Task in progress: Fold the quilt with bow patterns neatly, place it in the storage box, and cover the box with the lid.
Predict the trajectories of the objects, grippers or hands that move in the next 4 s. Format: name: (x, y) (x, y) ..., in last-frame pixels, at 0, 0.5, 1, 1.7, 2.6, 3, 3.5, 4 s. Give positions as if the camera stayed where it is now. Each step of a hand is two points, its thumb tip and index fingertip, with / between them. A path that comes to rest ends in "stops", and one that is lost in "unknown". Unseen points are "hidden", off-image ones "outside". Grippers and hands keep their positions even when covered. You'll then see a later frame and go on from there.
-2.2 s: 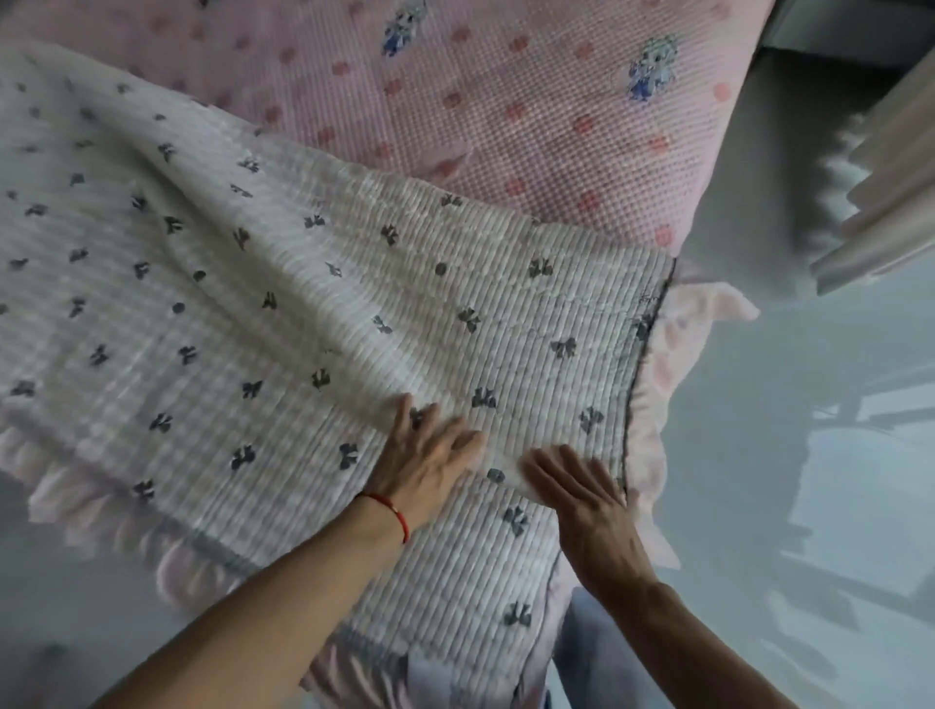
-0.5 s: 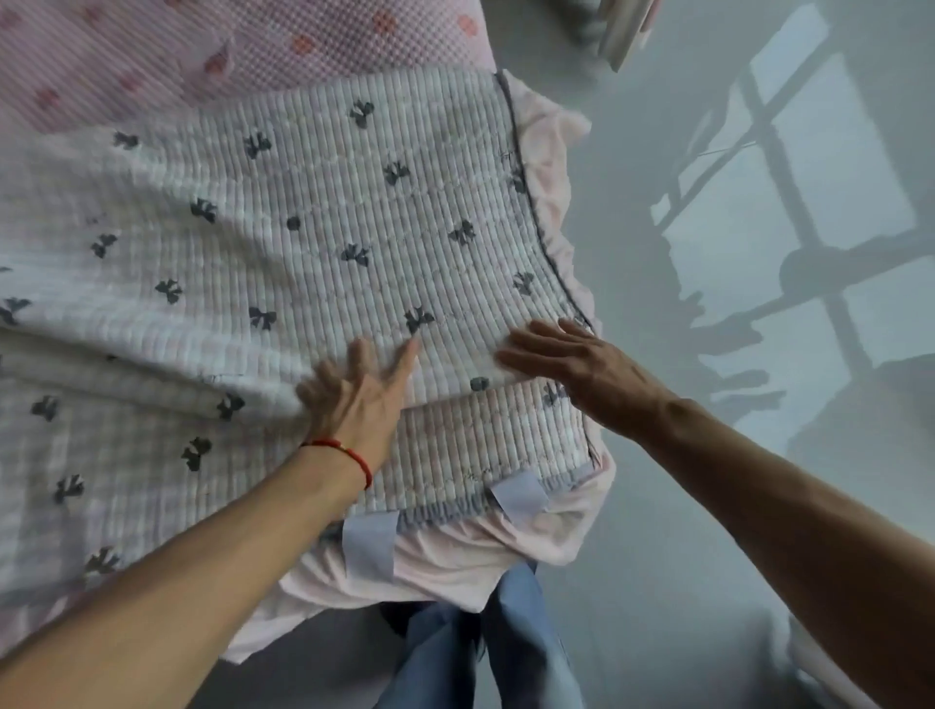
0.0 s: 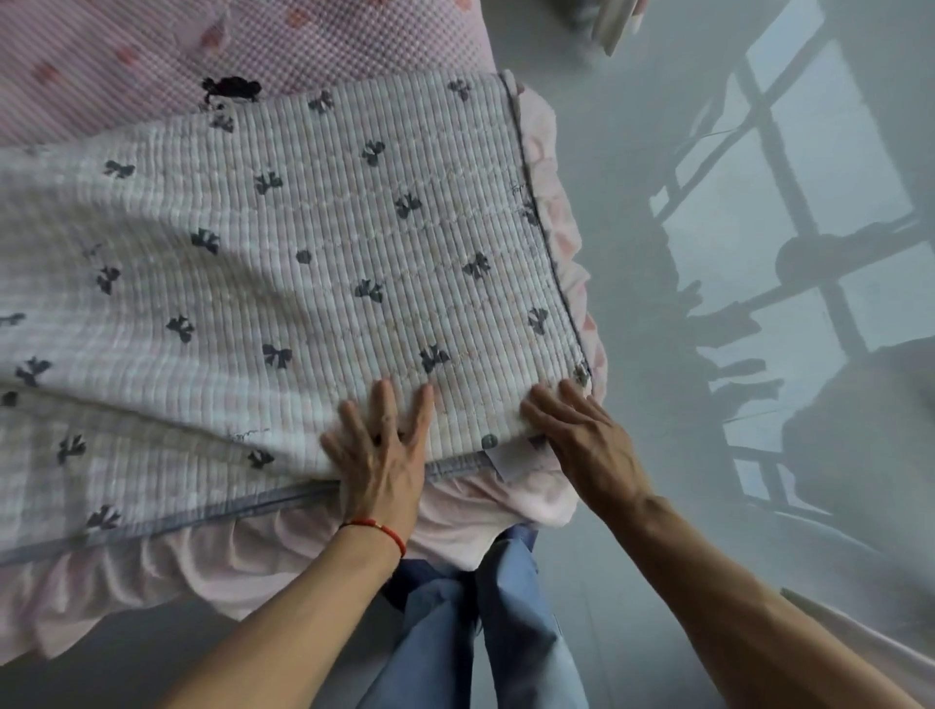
white quilt with bow patterns and pink ruffle: (285, 314) (265, 321) (239, 333) (179, 337) (115, 346) (24, 360) outside outside
left hand: (393, 464)/(416, 387) (381, 477)/(405, 402) (314, 491)/(368, 426) (141, 412)/(151, 421) (47, 482)/(74, 483) outside/(2, 470) outside outside
right hand: (551, 440)/(527, 400) (555, 448)/(535, 415) (535, 459)/(535, 442) (335, 456)/(315, 382) (333, 500)/(307, 431) (57, 478)/(23, 426) (41, 514)/(41, 432) outside

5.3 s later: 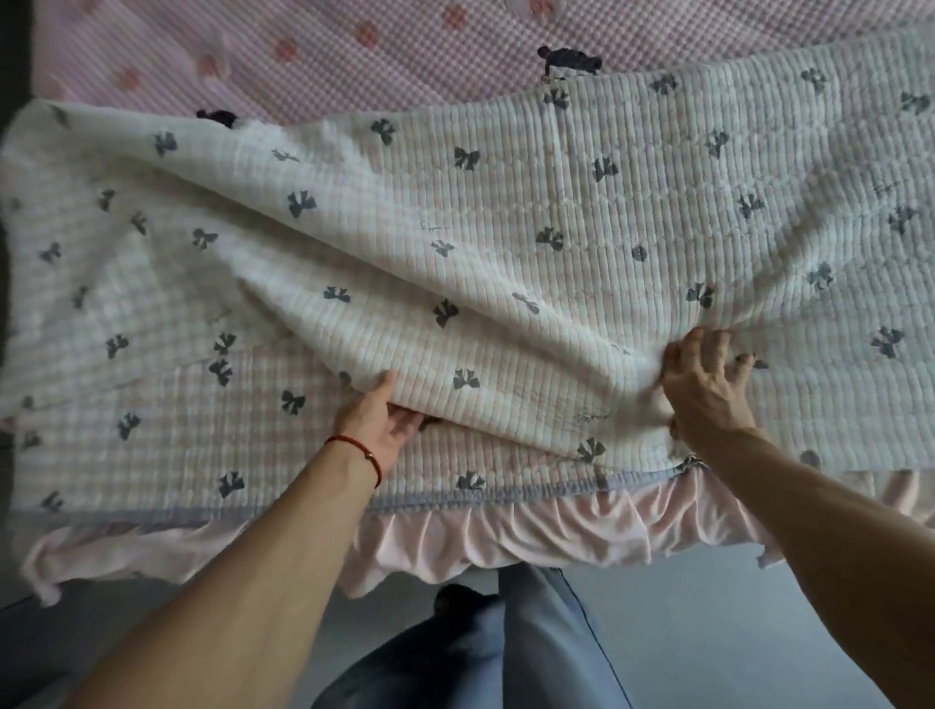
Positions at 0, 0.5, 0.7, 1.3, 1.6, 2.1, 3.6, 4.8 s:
white quilt with bow patterns and pink ruffle: (475, 300) (439, 318) (429, 335) (384, 338) (346, 331) (330, 344) (196, 362) (165, 327)
left hand: (399, 374)/(397, 379) (330, 401)/(336, 396) (311, 489)/(322, 480) (296, 487)/(308, 484) (206, 436)/(248, 434) (195, 495)/(216, 483) outside (94, 360)/(97, 275)
right hand: (700, 414)/(687, 347) (511, 428)/(487, 461) (507, 454)/(522, 469) (499, 476)/(509, 479) (417, 482)/(427, 495) (393, 484)/(397, 501) (187, 428)/(199, 396) (99, 414)/(127, 370)

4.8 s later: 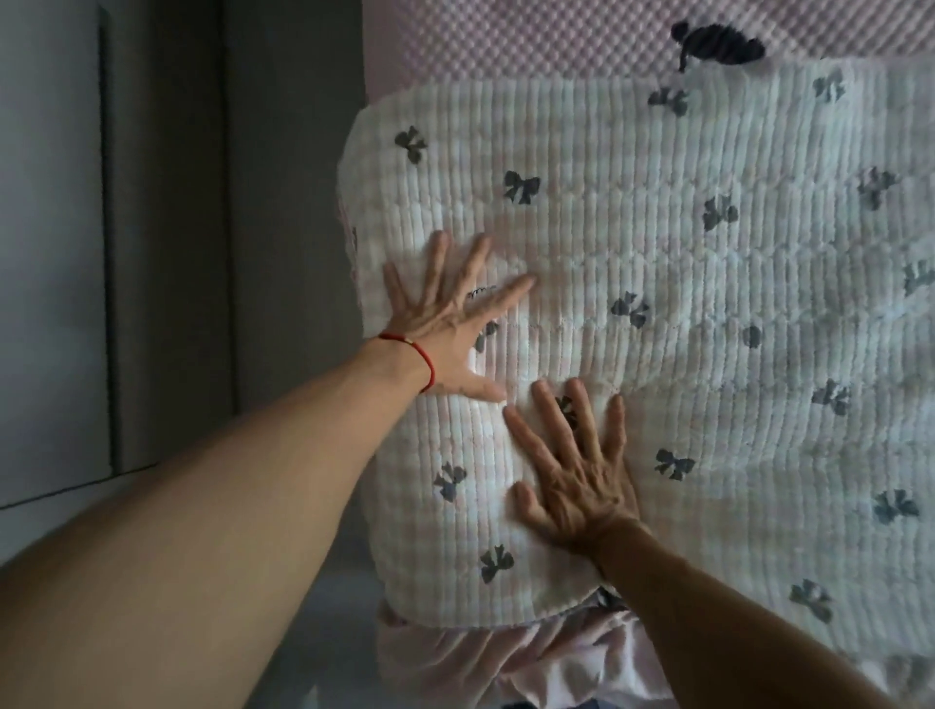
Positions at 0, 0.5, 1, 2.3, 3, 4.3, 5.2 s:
white quilt with bow patterns and pink ruffle: (643, 358) (725, 374) (798, 406) (695, 367) outside outside (869, 349)
left hand: (504, 395)/(524, 270) (536, 275)/(579, 169) (550, 288)/(603, 142) (412, 149)/(410, 142) outside outside (751, 13)/(768, 14)
right hand: (516, 475)/(515, 405) (510, 435)/(593, 362) (587, 468)/(612, 353) (398, 563)/(420, 576) outside outside (740, 630)/(762, 625)

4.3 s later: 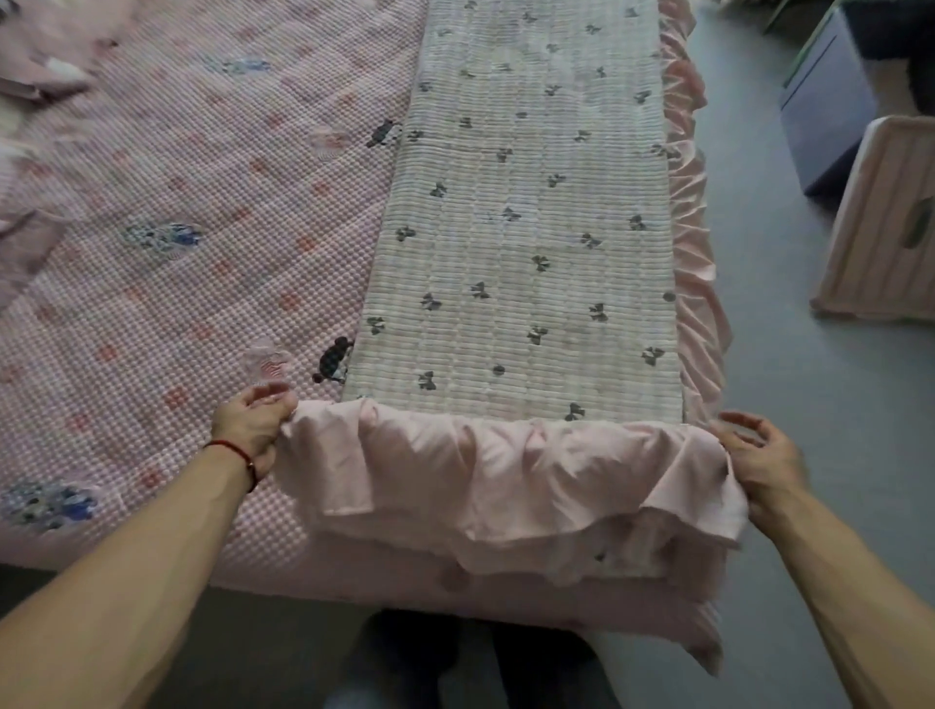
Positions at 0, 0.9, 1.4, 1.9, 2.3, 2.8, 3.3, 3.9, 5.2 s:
white quilt with bow patterns and pink ruffle: (526, 285) (514, 328) (513, 340) (513, 337) (515, 333) (517, 322) (521, 250) (521, 193) (523, 222)
left hand: (296, 402)/(290, 389) (333, 354)/(333, 342) (463, 405)/(465, 367) (451, 435)/(451, 390) (417, 533)/(451, 458) (357, 489)/(400, 454) (333, 423)/(339, 409) (382, 241)/(363, 254) (454, 274)/(451, 244)
right hand: (704, 427)/(718, 423) (664, 405)/(661, 393) (594, 411)/(615, 379) (584, 429)/(603, 378) (560, 564)/(550, 458) (644, 540)/(573, 467) (688, 487)/(678, 468) (650, 246)/(675, 235) (583, 292)/(608, 261)

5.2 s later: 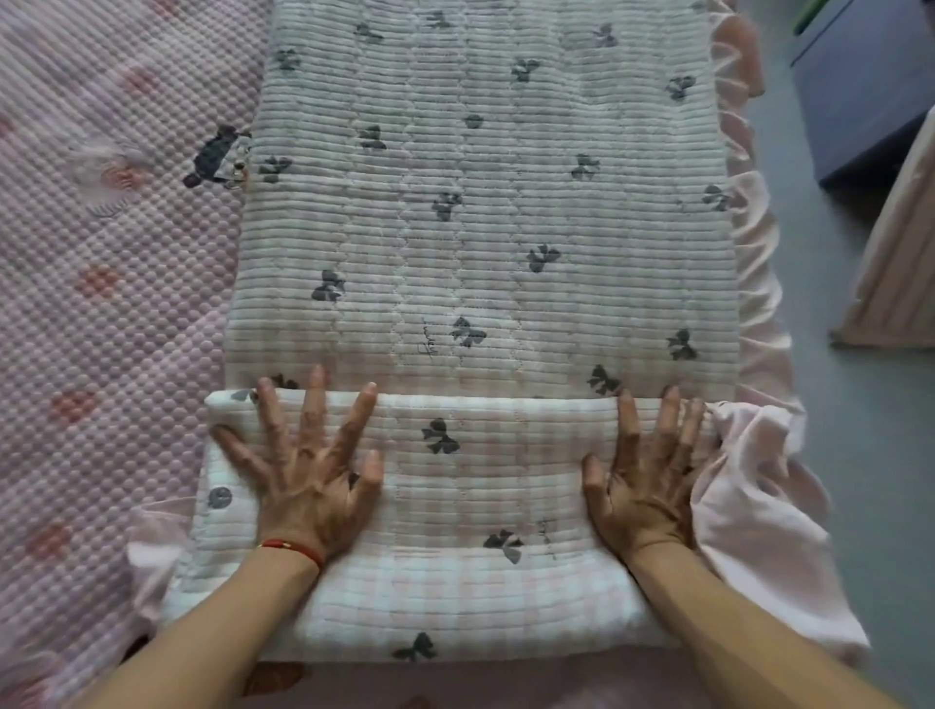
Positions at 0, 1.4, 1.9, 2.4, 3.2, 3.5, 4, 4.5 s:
white quilt with bow patterns and pink ruffle: (489, 336) (504, 303) (492, 280) (458, 318) (536, 302) (581, 253) outside (565, 8)
left hand: (371, 453)/(363, 386) (603, 457)/(551, 407) (599, 455)/(539, 408) (414, 464)/(353, 464) (451, 665)/(462, 674) (521, 551)/(512, 589) (532, 41)/(517, 130) (534, 152)/(485, 143)
right hand: (595, 457)/(632, 395) (587, 391)/(560, 321) (594, 393)/(559, 330) (290, 455)/(219, 443) (562, 455)/(500, 427) (588, 417)/(534, 442) (654, 41)/(627, 139) (643, 140)/(621, 137)

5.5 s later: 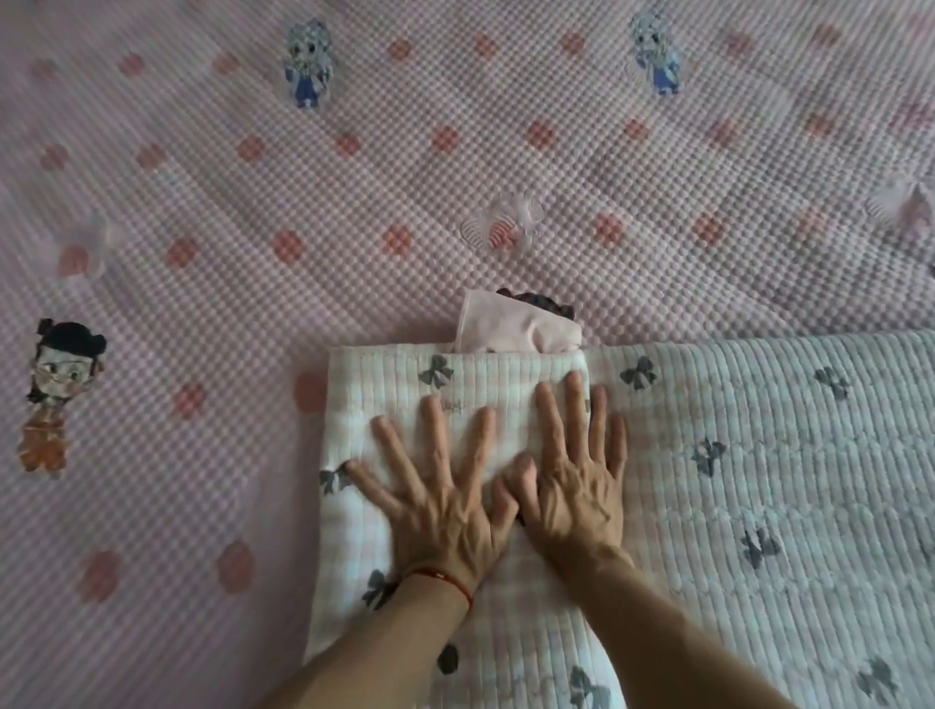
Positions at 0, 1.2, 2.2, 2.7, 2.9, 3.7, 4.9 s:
white quilt with bow patterns and pink ruffle: (628, 519) outside outside outside outside outside outside
left hand: (507, 478)/(476, 412) outside outside (849, 510)/(850, 446) (841, 485)/(831, 425) (812, 478)/(802, 419) outside
right hand: (522, 452)/(551, 388) outside outside (900, 662)/(913, 559) (875, 575)/(905, 497) (903, 657)/(924, 572) outside

